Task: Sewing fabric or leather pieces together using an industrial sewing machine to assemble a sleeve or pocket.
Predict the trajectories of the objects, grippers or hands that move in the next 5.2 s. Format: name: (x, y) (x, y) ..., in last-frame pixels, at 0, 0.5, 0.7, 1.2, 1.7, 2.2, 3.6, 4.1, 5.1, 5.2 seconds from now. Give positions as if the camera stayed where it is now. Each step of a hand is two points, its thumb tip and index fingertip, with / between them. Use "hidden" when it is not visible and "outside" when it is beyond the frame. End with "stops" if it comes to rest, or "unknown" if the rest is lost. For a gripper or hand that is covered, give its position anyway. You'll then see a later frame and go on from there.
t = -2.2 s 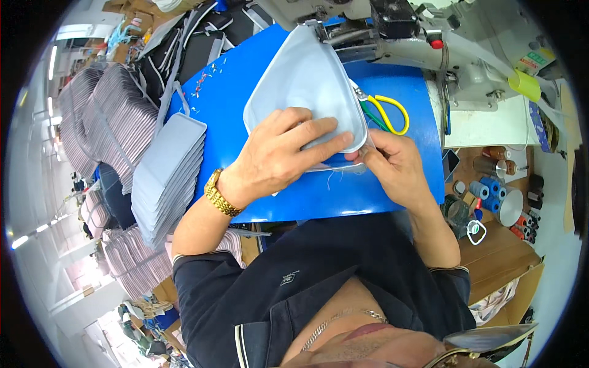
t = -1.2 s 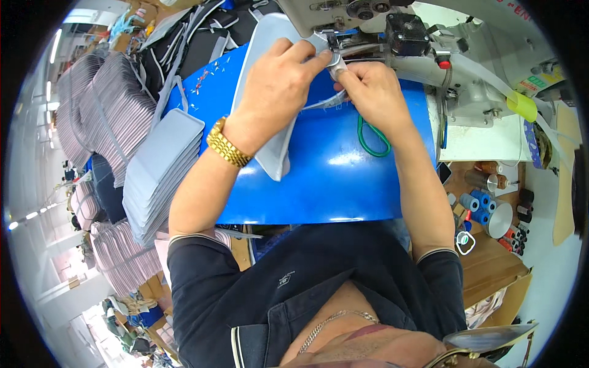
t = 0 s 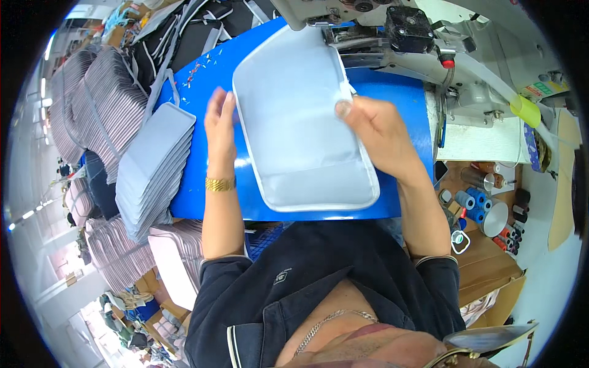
gray-blue fabric pouch: (302, 124) (307, 117) (308, 113) (285, 105) (265, 61) (309, 61) (271, 61) (266, 156) (239, 218) (238, 259)
pink fabric panel: (173, 267) (173, 267) (173, 267) (173, 267) (173, 267) (173, 267) (173, 267) (173, 267) (165, 250) (156, 243)
left hand: (231, 93)/(228, 89) (276, 140)/(283, 132) (273, 140)/(279, 130) (245, 131)/(248, 121) (220, 71)/(226, 71) (276, 103)/(260, 80) (308, 87)/(322, 63) (316, 214)/(315, 183) (137, 278)/(138, 275) (138, 260)/(134, 252)
right hand: (340, 107)/(354, 125) (445, 72)/(438, 75) (384, 92)/(383, 83) (340, 83)/(328, 65) (373, 93)/(365, 82) unknown

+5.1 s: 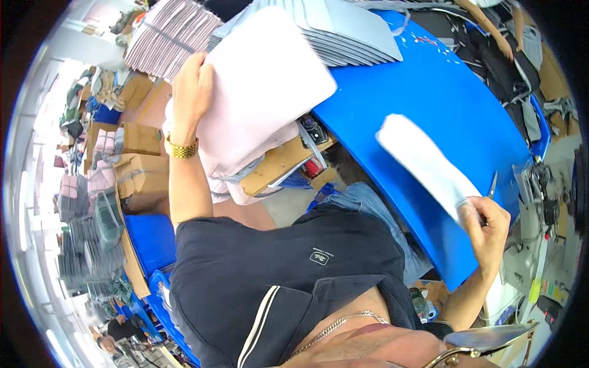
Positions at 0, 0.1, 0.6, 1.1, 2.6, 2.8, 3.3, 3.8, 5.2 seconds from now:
gray-blue fabric pouch: (428, 167) (405, 191) (442, 209) (451, 207) (484, 194) (493, 186) (508, 187) (482, 201) (476, 209)
pink fabric panel: (265, 83) (316, 70) (480, 196) (484, 193) (500, 246) (506, 235) (512, 237) (495, 240) (489, 249)
yellow and green scissors: (492, 187) (492, 187) (492, 187) (492, 187) (492, 187) (492, 187) (492, 187) (492, 187) (502, 219)
left hand: (202, 61)/(201, 63) (267, 48)/(271, 39) (471, 178)/(471, 174) (471, 183)/(472, 172) (510, 161)/(511, 157) (516, 159)/(518, 156) (522, 165)/(526, 159) (496, 154)/(499, 153) (491, 161)/(493, 157)
right hand: (465, 209)/(469, 205) (452, 224)/(461, 223) (470, 211)/(481, 214) (478, 211)/(487, 217) (500, 197)/(499, 191) (511, 192)/(511, 178) (516, 199)/(517, 185) (477, 227)/(495, 220) (515, 222)/(504, 205)

